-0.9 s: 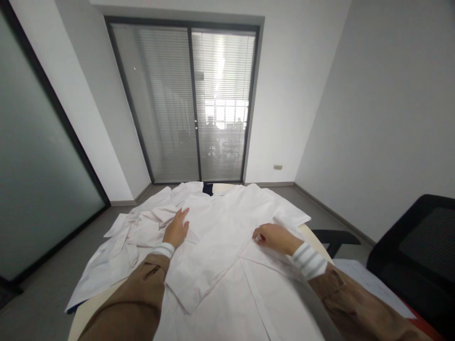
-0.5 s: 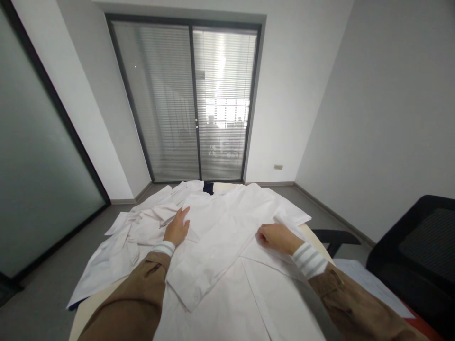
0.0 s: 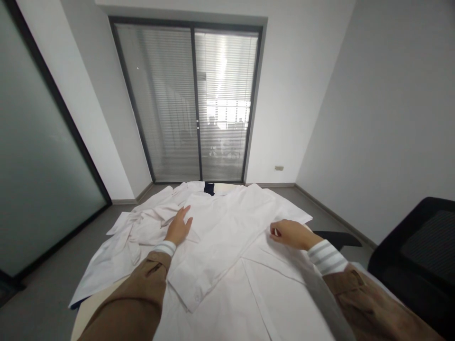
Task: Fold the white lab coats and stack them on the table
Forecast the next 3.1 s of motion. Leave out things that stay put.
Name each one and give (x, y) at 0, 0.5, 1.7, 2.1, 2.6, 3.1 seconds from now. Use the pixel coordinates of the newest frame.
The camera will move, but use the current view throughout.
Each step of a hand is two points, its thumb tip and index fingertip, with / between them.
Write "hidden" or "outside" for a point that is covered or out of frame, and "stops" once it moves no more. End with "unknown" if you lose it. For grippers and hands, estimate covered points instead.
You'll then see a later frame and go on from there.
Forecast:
white lab coat: (233, 260) (235, 258) (236, 261) (237, 262) (235, 261) (227, 252)
left hand: (190, 218)/(189, 207) (190, 216)/(192, 204) (195, 213)/(195, 198) (193, 213)/(198, 204) (195, 210)/(196, 201) (198, 192)/(198, 193)
right hand: (272, 234)/(275, 236) (230, 261)/(225, 235) (216, 260)/(215, 232) (218, 278)/(208, 243) (212, 232)/(211, 216) (205, 212)/(206, 197)

